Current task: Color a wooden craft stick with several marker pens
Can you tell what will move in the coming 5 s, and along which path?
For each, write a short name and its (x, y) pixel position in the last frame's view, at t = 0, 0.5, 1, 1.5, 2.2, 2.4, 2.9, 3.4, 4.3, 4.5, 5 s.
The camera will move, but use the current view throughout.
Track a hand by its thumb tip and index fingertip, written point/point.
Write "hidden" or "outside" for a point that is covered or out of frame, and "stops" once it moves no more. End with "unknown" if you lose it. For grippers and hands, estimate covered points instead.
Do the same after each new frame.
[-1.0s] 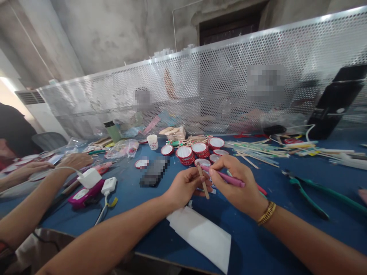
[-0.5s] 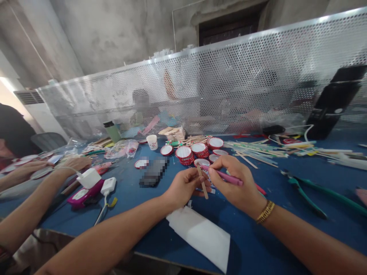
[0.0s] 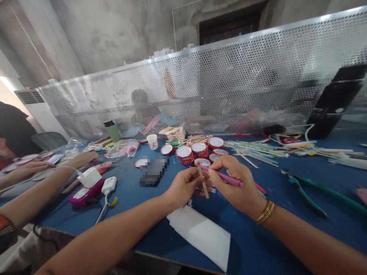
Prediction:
pink marker pen: (227, 179) (229, 174) (227, 177) (224, 168) (228, 171) (227, 171) (228, 171) (229, 170) (228, 170) (229, 171) (226, 171)
right hand: (212, 169)/(214, 175) (215, 166)/(218, 172) (212, 168)/(215, 174) (210, 166)/(208, 164) (213, 167)/(216, 171) (212, 166)/(216, 171) (214, 166)/(217, 170) (215, 164)/(220, 170) (215, 164)/(220, 171) (217, 163)/(221, 171) (213, 166)/(218, 172)

